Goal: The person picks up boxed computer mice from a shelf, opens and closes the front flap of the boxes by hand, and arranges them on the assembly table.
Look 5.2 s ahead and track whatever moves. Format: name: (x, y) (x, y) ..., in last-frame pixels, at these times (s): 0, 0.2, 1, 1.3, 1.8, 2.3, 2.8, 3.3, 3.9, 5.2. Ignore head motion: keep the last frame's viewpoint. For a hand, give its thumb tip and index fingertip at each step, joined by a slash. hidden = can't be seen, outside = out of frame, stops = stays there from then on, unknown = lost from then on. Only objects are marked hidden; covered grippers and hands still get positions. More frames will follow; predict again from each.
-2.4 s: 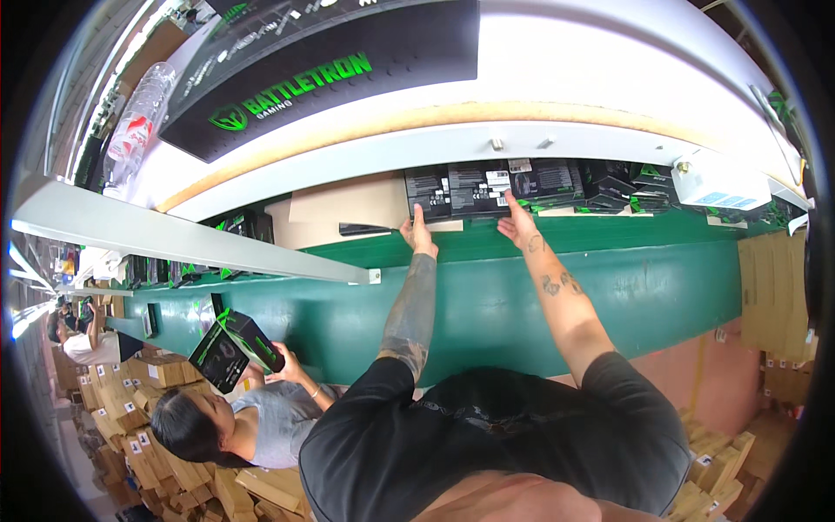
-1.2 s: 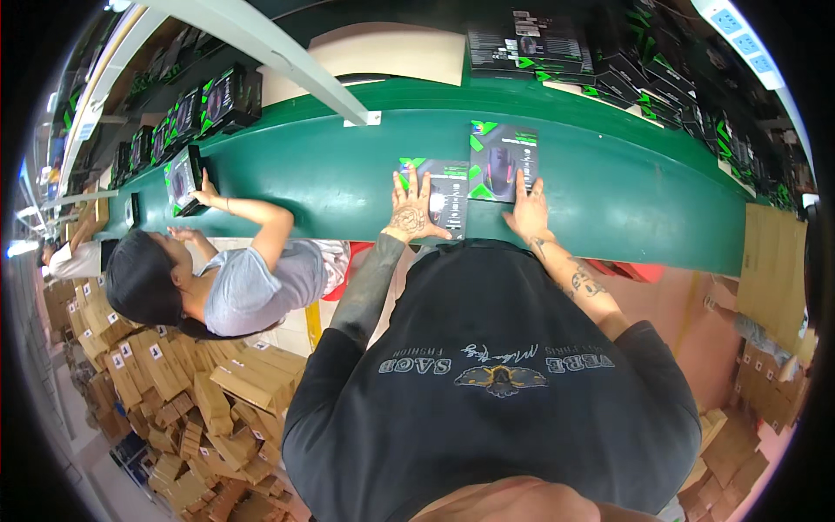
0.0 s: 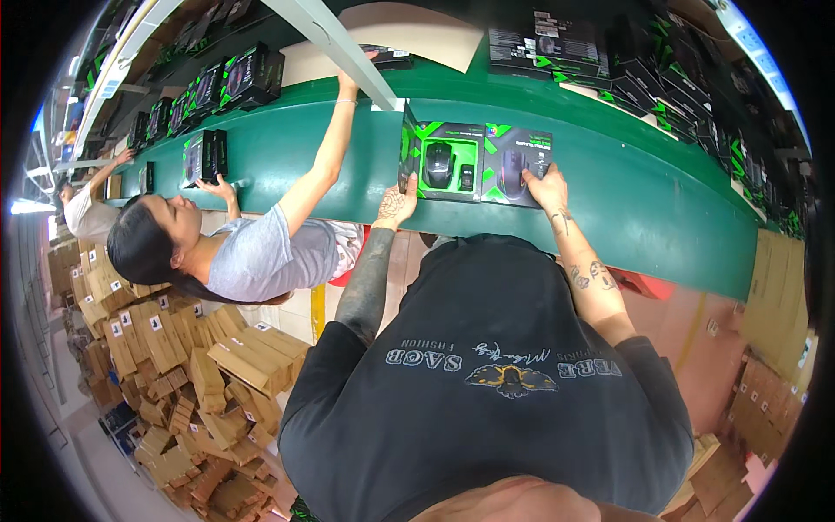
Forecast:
black and green mouse box: (450, 163) (449, 163) (447, 169) (446, 167) (465, 171) (457, 121) (445, 63) (370, 49) (370, 49) hidden
black and green mouse box: (517, 166) (518, 161) (525, 167) (521, 168) (534, 154) (489, 161) (446, 21) (362, 15) stops
black and green mouse box: (511, 50) (511, 50) (511, 50) (511, 50) (511, 50) (511, 50) (511, 50) (511, 50) (471, 7) (502, 158)
black and green mouse box: (565, 39) (565, 39) (565, 39) (565, 39) (565, 39) (565, 39) (565, 39) (565, 39) (532, 30) (551, 169)
left hand: (416, 174)/(412, 182) (416, 179)/(413, 188) (413, 211)/(410, 209) (423, 204)/(414, 168) (430, 179)/(429, 173) (466, 181)/(448, 160) (456, 144)/(432, 125) (463, 180)/(445, 156) (475, 54)/(446, 56) (482, 207)/(446, 163)
right hand: (529, 171)/(555, 162) (537, 165)/(550, 160) (500, 233)/(508, 197) (550, 189)/(564, 174) (557, 183)/(568, 160) (519, 180)/(510, 180) (492, 41)/(480, 46) (406, 58)/(425, 55) (549, 53)/(571, 64) (551, 199)/(588, 177)

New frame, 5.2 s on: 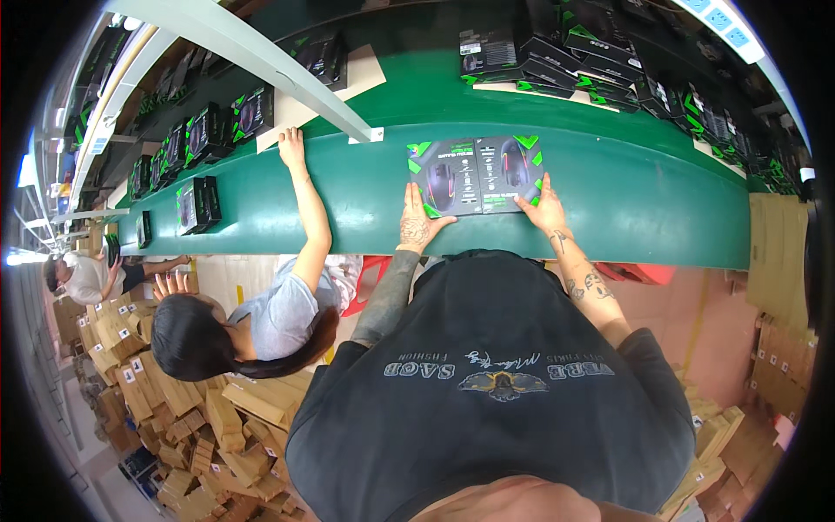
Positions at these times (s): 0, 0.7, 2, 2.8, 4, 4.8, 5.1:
black and green mouse box: (444, 177) (448, 174) (441, 181) (449, 181) (404, 107) hidden hidden
black and green mouse box: (510, 174) (516, 169) (509, 171) (479, 177) (379, 63) (346, 59) (346, 59)
black and green mouse box: (489, 55) (489, 55) (489, 55) (489, 55) (489, 55) (452, 73) (467, 162)
left hand: (454, 219)/(414, 183) (415, 194)/(409, 194) (438, 216)/(405, 186) (465, 200)/(442, 175) (448, 196)/(438, 178) (451, 195)/(442, 176) (454, 191)/(443, 180)
right hand: (518, 201)/(552, 173) (552, 186)/(560, 181) (534, 197)/(546, 168) (477, 133)/(463, 112) (409, 71)/(422, 79) (472, 76)/(479, 86) (503, 174)/(515, 175)

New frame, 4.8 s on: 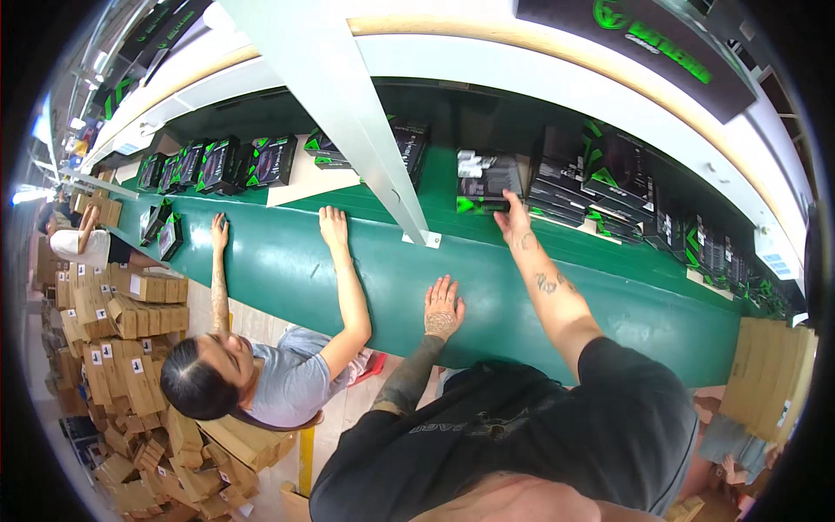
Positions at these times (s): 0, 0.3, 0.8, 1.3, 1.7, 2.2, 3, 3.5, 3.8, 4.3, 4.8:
black and green mouse box: (488, 180) (485, 281) (339, 280) (316, 263) stops
black and green mouse box: hidden hidden (558, 172) (558, 172) (554, 179) (493, 257) (490, 326) (475, 319) (489, 303) (488, 288) (475, 286)
black and green mouse box: (616, 163) (616, 163) (616, 163) (616, 163) (595, 183) (578, 257) (583, 356) (585, 361) stops
black and green mouse box: hidden hidden (616, 179) (616, 179) (616, 205) (600, 282) (545, 355) stops
left hand: (461, 299)/(456, 281) (466, 302)/(457, 286) (333, 287)/(340, 277) (513, 237)/(504, 224) (522, 135)/(505, 131) (496, 276)/(468, 246) (475, 340)/(458, 309) (471, 359)/(452, 317) (480, 344)/(462, 309) (453, 325)/(440, 317) (443, 327)/(439, 321)
right hand: (506, 190)/(509, 197) (515, 299)/(522, 293) (530, 332)/(535, 320) (632, 236)/(626, 236) (619, 201)/(630, 183) (593, 286)/(602, 267) (583, 331)/(593, 306) (590, 328)/(596, 311) stops

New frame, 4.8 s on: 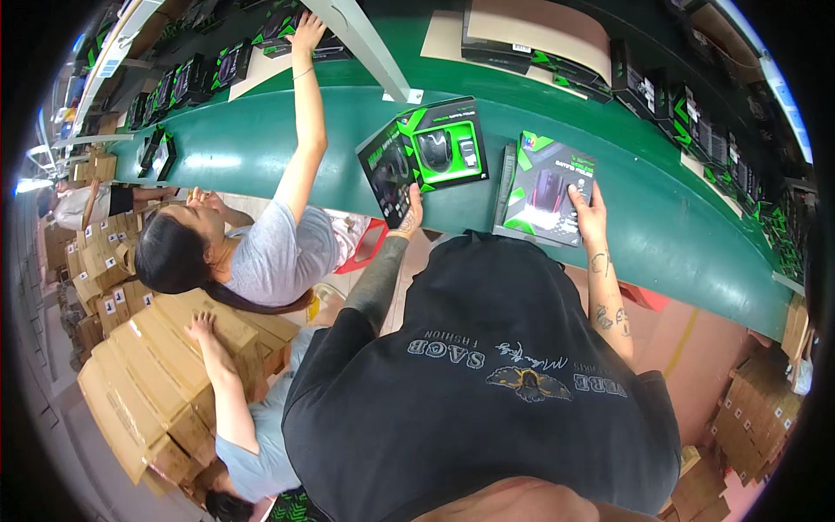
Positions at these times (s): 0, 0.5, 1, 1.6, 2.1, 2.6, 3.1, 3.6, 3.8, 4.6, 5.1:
black and green mouse box: (446, 144) (522, 180) stops
black and green mouse box: (551, 189) (550, 190) (592, 202) (652, 224) (489, 168) (539, 193) stops
black and green mouse box: (506, 189) (506, 189) hidden hidden (543, 197) (556, 191) (567, 189) (590, 180) (582, 181) (556, 219) (569, 199)
left hand: (416, 189)/(413, 184) (463, 220)/(461, 172) (514, 234)/(506, 156) (471, 213)/(452, 176) (439, 205)/(436, 171) (535, 233)/(530, 177) (537, 139)/(520, 126) (547, 243)/(535, 143) (546, 244)/(527, 154) (482, 134)/(496, 161) (475, 228)/(478, 207)
right hand: (571, 186)/(584, 174) (582, 180)/(596, 171) (603, 176)/(611, 155) (592, 205)/(627, 153) (573, 196)/(592, 181) (586, 201)/(580, 198) (616, 225)/(626, 175) (647, 204)/(631, 170) (628, 201)/(629, 168) (664, 210)/(617, 182) (625, 228)/(601, 177)

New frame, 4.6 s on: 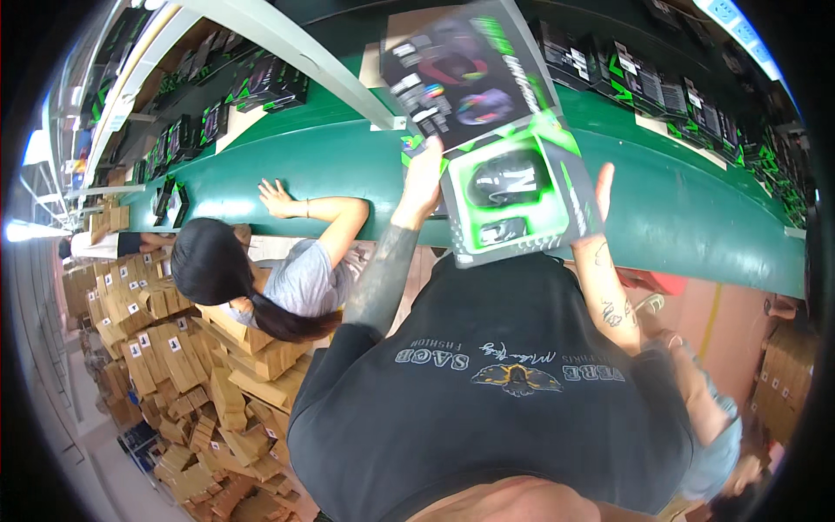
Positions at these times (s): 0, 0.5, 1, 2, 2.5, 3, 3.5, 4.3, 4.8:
black and green mouse box: (482, 173) (482, 173) (482, 173) (482, 173) hidden hidden hidden (472, 229) (411, 198)
black and green mouse box: (511, 196) (516, 174) (443, 166) (443, 166) (443, 166) hidden hidden hidden hidden
black and green mouse box: hidden hidden (532, 191) (582, 198) (569, 195) (559, 191) (525, 184) (457, 172) (415, 198)
left hand: (438, 139)/(457, 161) (442, 216)/(447, 202) (463, 225)/(460, 196) (523, 197)/(530, 191) (531, 242)/(500, 158) (417, 215)/(420, 186) (405, 245)/(414, 217) (414, 168)/(436, 170) (353, 228)/(379, 213)
right hand: (616, 166)/(561, 151) (572, 187)/(545, 151) (546, 193)/(566, 179) (551, 271)/(553, 224) (604, 190)/(578, 173) (585, 218)/(608, 168) (584, 202)/(587, 138) (517, 159)/(498, 167) (465, 157)/(443, 172)

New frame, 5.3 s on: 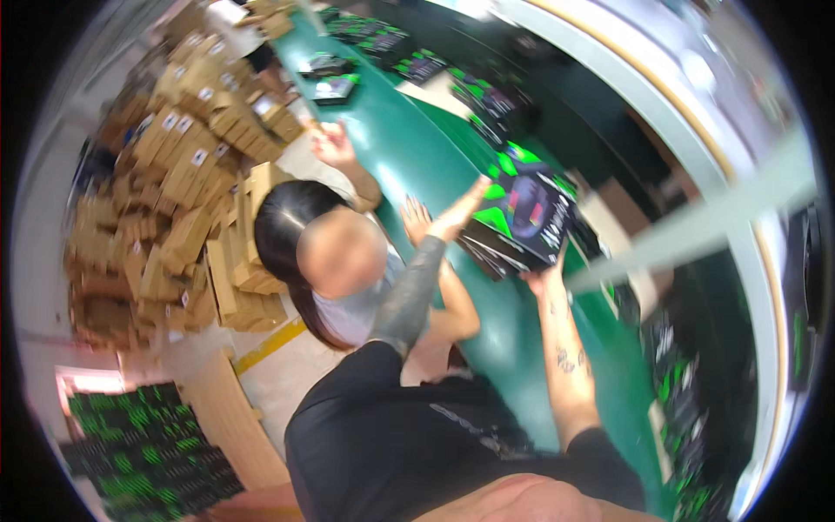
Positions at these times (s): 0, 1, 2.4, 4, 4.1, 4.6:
black and green mouse box: (492, 258) (513, 182) hidden hidden hidden hidden
black and green mouse box: (500, 248) (518, 176) hidden hidden hidden hidden
black and green mouse box: (509, 236) (524, 172) hidden hidden hidden hidden
black and green mouse box: (528, 205) (530, 139) (565, 159) stops
black and green mouse box: hidden (589, 262) (589, 262) (620, 284) (620, 286) (617, 315)
left hand: (477, 185)/(475, 176) (511, 180)/(501, 182) (612, 257)/(579, 261) (627, 271)/(618, 268) (628, 272)/(619, 268) (616, 329)/(603, 300)
right hand: (571, 231)/(535, 220) (515, 356)/(517, 348) (550, 436)/(543, 441) (566, 440)/(557, 451) (566, 440)/(557, 451) (570, 434)/(558, 444)

